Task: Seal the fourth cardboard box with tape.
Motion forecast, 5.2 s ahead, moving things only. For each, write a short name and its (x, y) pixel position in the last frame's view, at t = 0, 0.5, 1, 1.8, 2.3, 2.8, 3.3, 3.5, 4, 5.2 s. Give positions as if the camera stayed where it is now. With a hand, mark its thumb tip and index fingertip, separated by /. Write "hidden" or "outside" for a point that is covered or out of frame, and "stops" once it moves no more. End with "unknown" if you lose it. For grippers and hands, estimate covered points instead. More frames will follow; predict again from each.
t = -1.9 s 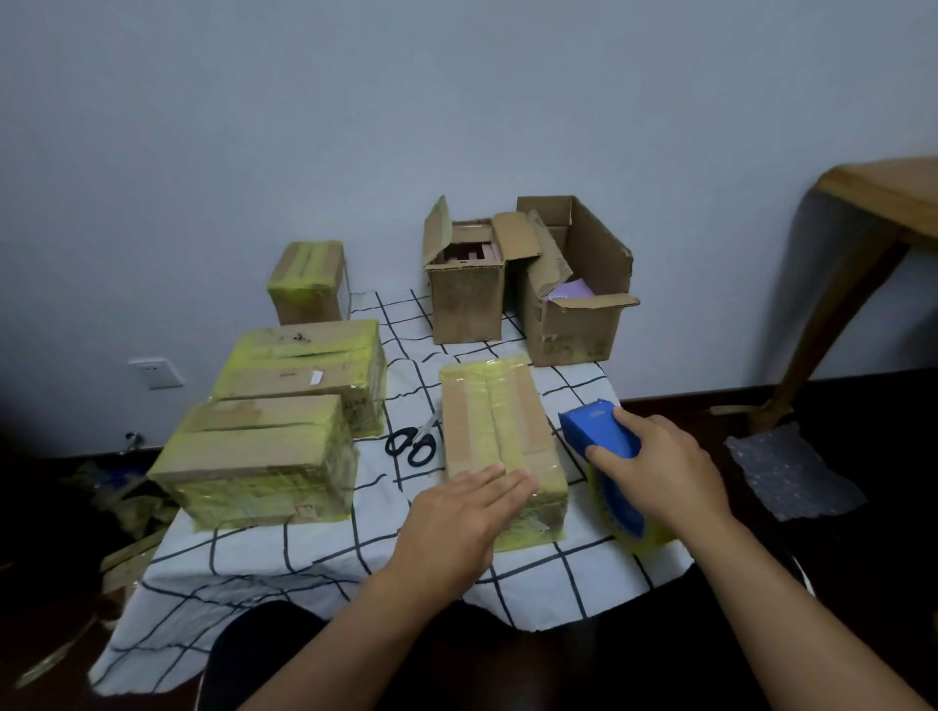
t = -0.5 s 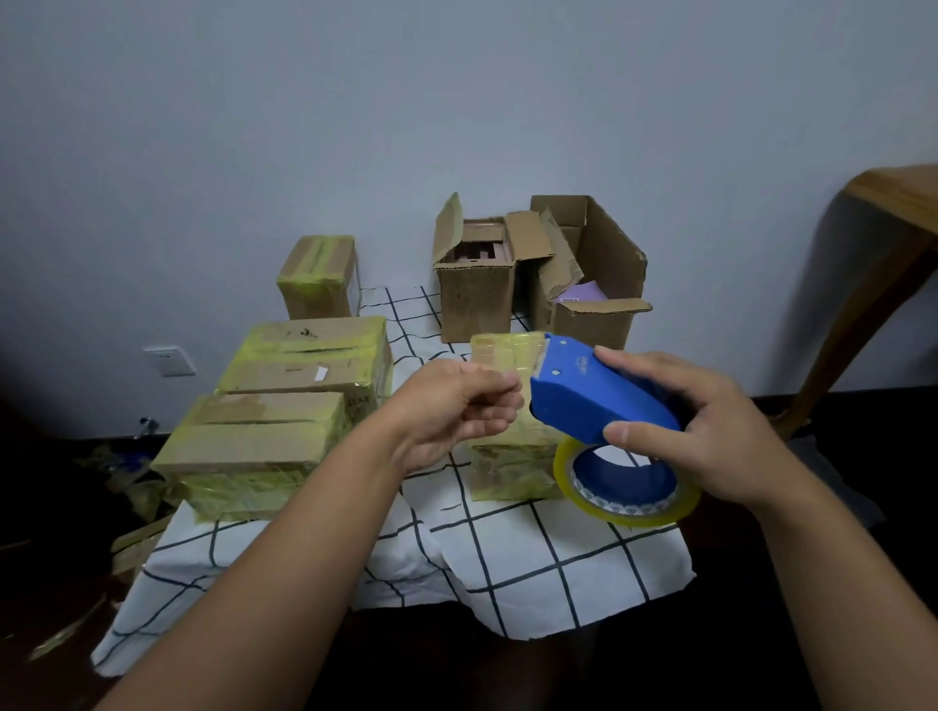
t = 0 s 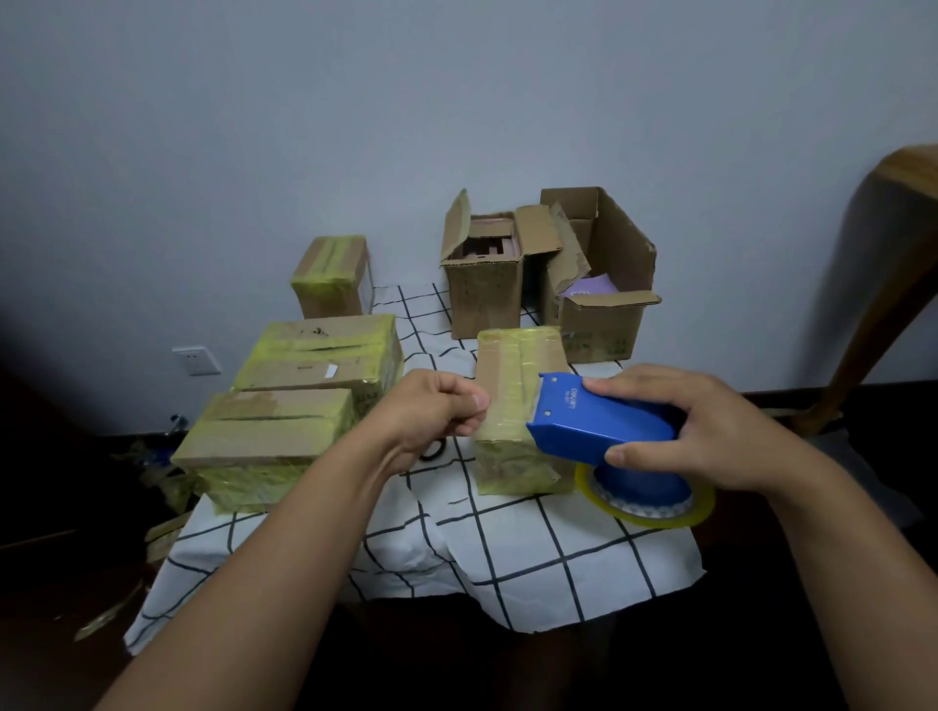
blue tape dispenser with yellow tape roll: (621, 443) (649, 437) (646, 433) (648, 443) (644, 449) (643, 452) (623, 457) (610, 460) (625, 458) (659, 474)
left hand: (478, 409)/(483, 411) (456, 411)/(462, 413) (473, 424)/(463, 416) (476, 430)/(467, 424) (475, 434)/(467, 429) (462, 431)/(470, 412) (494, 456)/(517, 427) (490, 459)/(519, 423) (509, 469)/(528, 429) (517, 471)/(539, 427)
right hand: (614, 455)/(579, 379) (632, 450)/(594, 380) (628, 439)/(594, 386) (628, 449)/(592, 393) (625, 458)/(590, 401) (628, 459)/(594, 405) (610, 464)/(585, 401) (596, 470)/(577, 406) (616, 466)/(594, 402) (643, 479)/(610, 424)

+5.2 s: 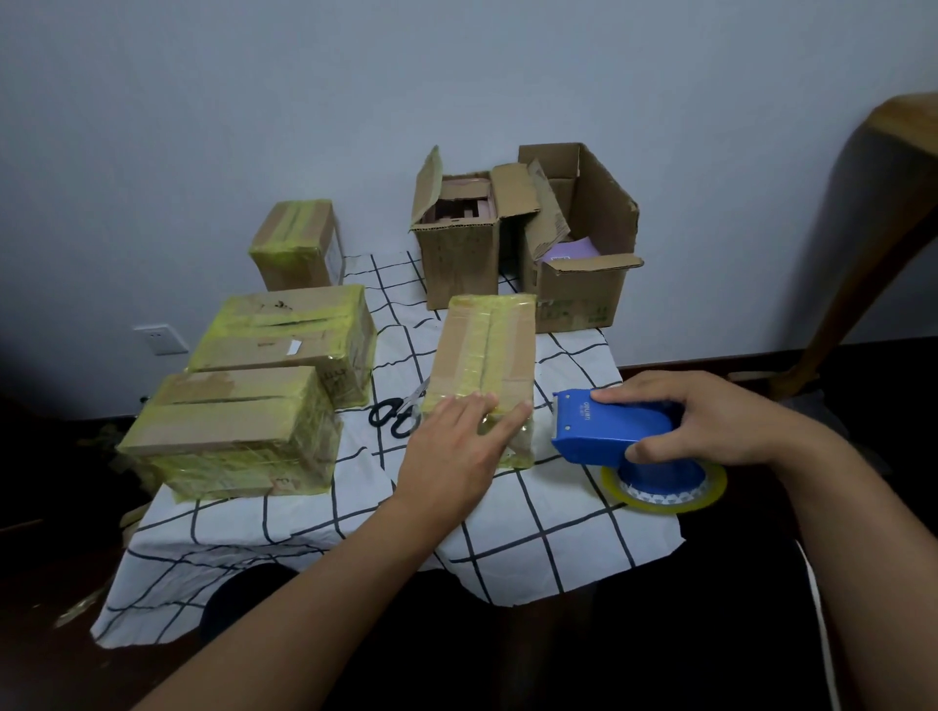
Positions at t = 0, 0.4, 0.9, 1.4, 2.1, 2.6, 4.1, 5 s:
blue tape dispenser with yellow tape roll: (638, 446) (625, 433) (654, 398) (586, 400) (589, 406) (583, 318) (517, 309) (517, 310)
left hand: (493, 447)/(515, 401) (489, 451)/(515, 399) (504, 444)/(516, 402) (501, 452)/(509, 406) (498, 453)/(509, 409) (496, 451)/(501, 410) (418, 417)/(421, 400) (422, 419)/(420, 401)
right hand: (622, 451)/(588, 395) (590, 434)/(550, 394) (615, 384)/(598, 336) (573, 382)/(606, 341) (571, 423)/(609, 363) (560, 324)/(618, 260) (500, 316)/(538, 247) (500, 314)/(540, 247)

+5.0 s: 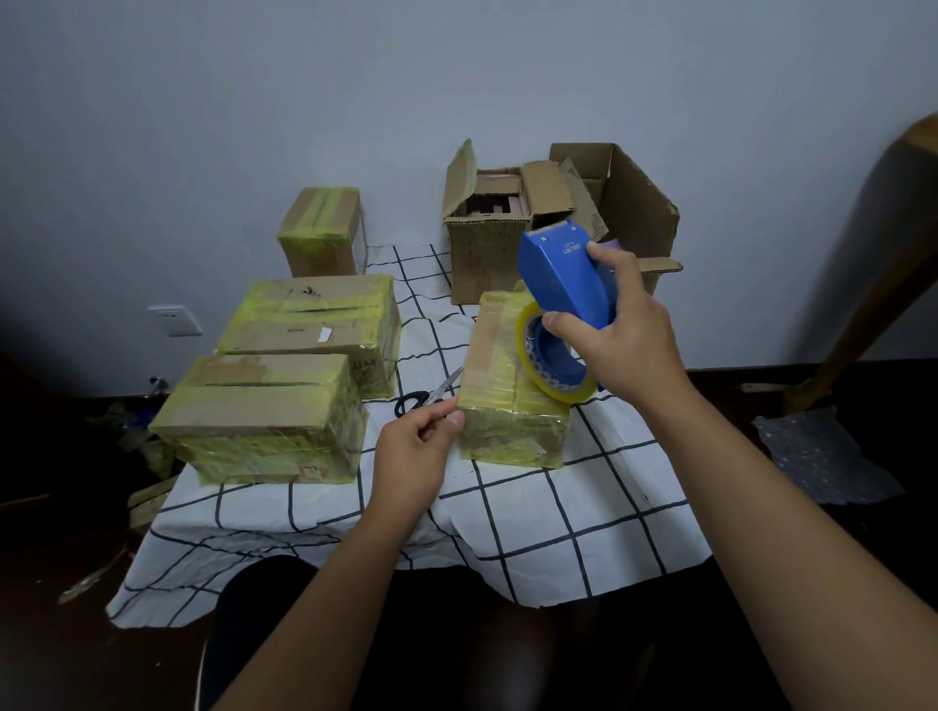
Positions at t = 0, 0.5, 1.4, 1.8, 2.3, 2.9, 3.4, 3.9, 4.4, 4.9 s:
left hand: (457, 414)/(454, 396) (455, 414)/(460, 405) (451, 416)/(458, 410) (442, 405)/(456, 400) (455, 422)/(454, 396) (484, 412)/(458, 409) (493, 411)/(456, 408) (498, 414)/(479, 393) (514, 423)/(480, 390) (527, 417)/(474, 389)

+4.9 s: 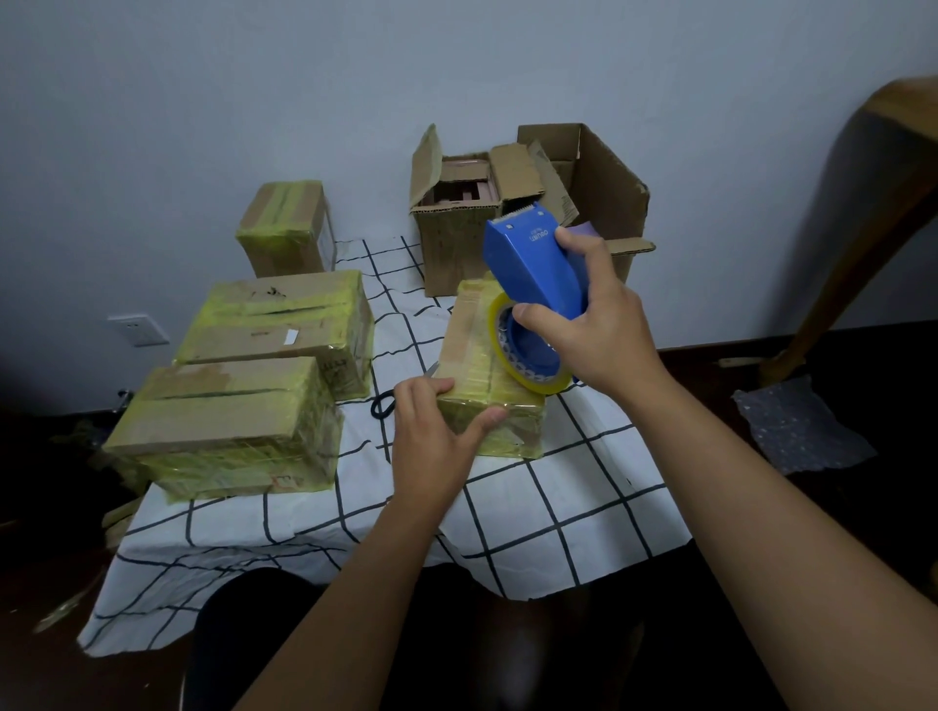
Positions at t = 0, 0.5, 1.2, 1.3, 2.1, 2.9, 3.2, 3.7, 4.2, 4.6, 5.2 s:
left hand: (504, 410)/(449, 384) (508, 422)/(447, 383) (526, 408)/(445, 385) (529, 411)/(446, 386) (540, 413)/(492, 402) (549, 410)/(491, 403) (546, 413)/(489, 402) (530, 423)/(506, 396) (535, 403)/(525, 408) (530, 406)/(520, 403) (508, 404)/(499, 404)

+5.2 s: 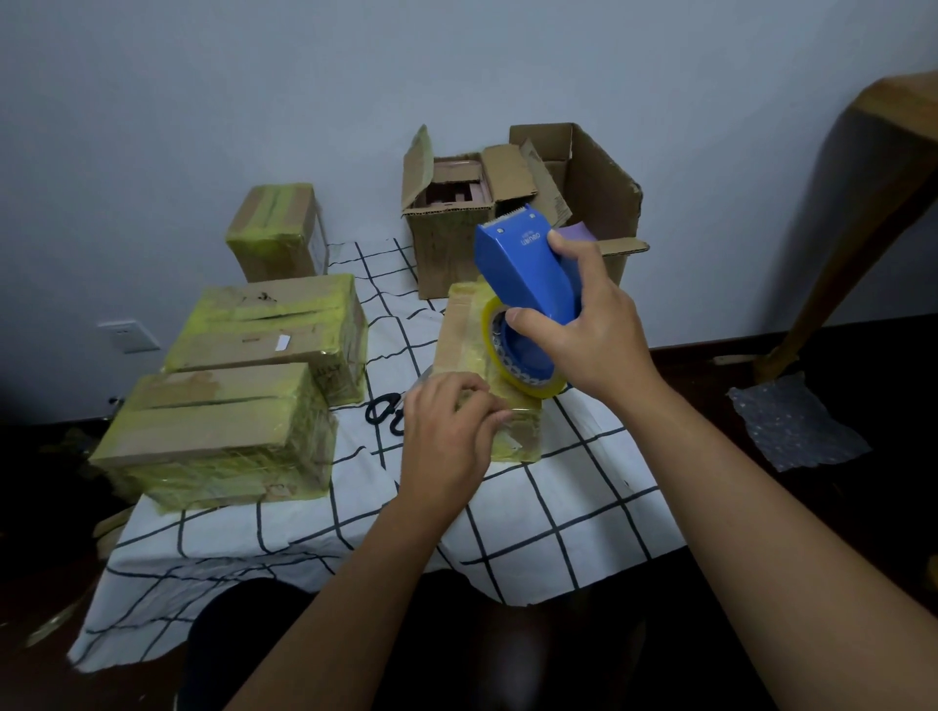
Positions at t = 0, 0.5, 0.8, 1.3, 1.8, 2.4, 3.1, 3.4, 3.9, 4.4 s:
blue tape dispenser with yellow tape roll: (526, 298) (527, 299) (525, 299) (527, 299) (585, 292) (643, 288) (678, 305) (647, 325) (567, 389) (569, 417)
long cardboard box with yellow tape: (484, 372) (484, 372) (484, 372) (484, 372) (490, 369) (511, 416) (509, 387) (498, 396) (479, 395) (478, 393)
left hand: (504, 408)/(495, 408) (462, 405)/(459, 395) (445, 408)/(441, 395) (428, 406)/(436, 394) (561, 411)/(496, 353) (459, 457)/(487, 397) (598, 438)/(584, 420) (480, 435)/(502, 412) (460, 430)/(485, 411) (458, 367)/(508, 454)
right hand: (510, 308)/(553, 236) (512, 309)/(553, 236) (508, 308)/(549, 235) (510, 308)/(550, 237) (565, 291)/(620, 221) (625, 288)/(684, 206) (660, 310)/(717, 227) (623, 335)/(675, 245) (549, 413)/(541, 305) (571, 434)/(536, 323)

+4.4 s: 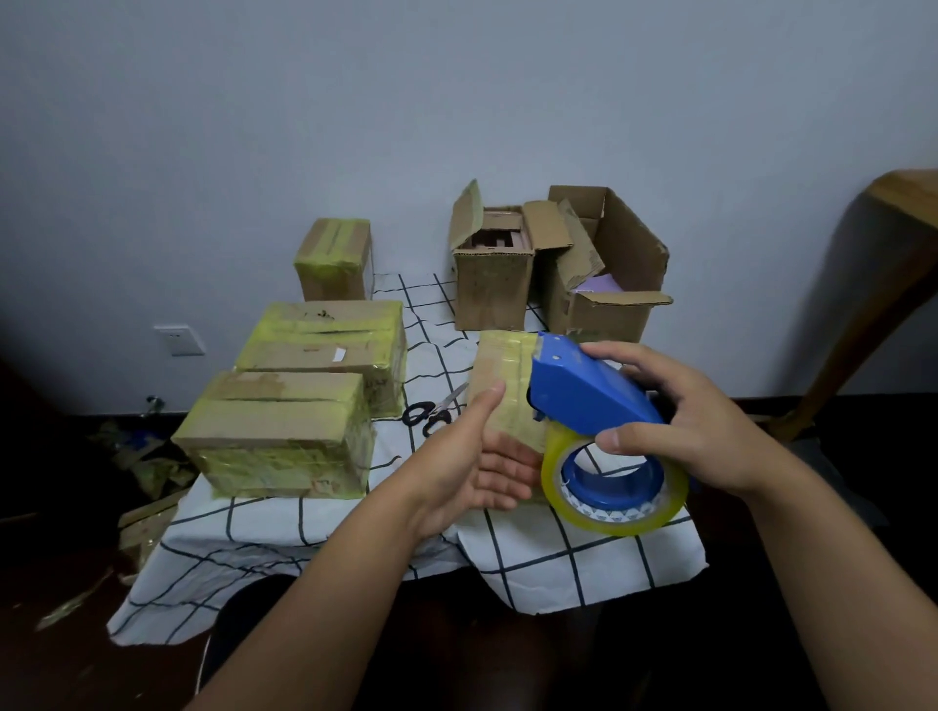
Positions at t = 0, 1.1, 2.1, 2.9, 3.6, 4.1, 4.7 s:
blue tape dispenser with yellow tape roll: (604, 431) (609, 449) (652, 428) (610, 440) (606, 436) (603, 432) (594, 423)
left hand: (504, 385)/(540, 467) (496, 418)/(505, 403) (493, 414)/(532, 475) (526, 445)/(541, 434) (531, 456)/(531, 454) (521, 451)/(520, 455) (503, 435)/(506, 435)
right hand: (605, 445)/(580, 351) (594, 468)/(570, 385) (666, 445)/(609, 351) (623, 445)/(567, 357) (610, 435)/(565, 354) (608, 420)/(567, 351) (595, 409)/(564, 338)

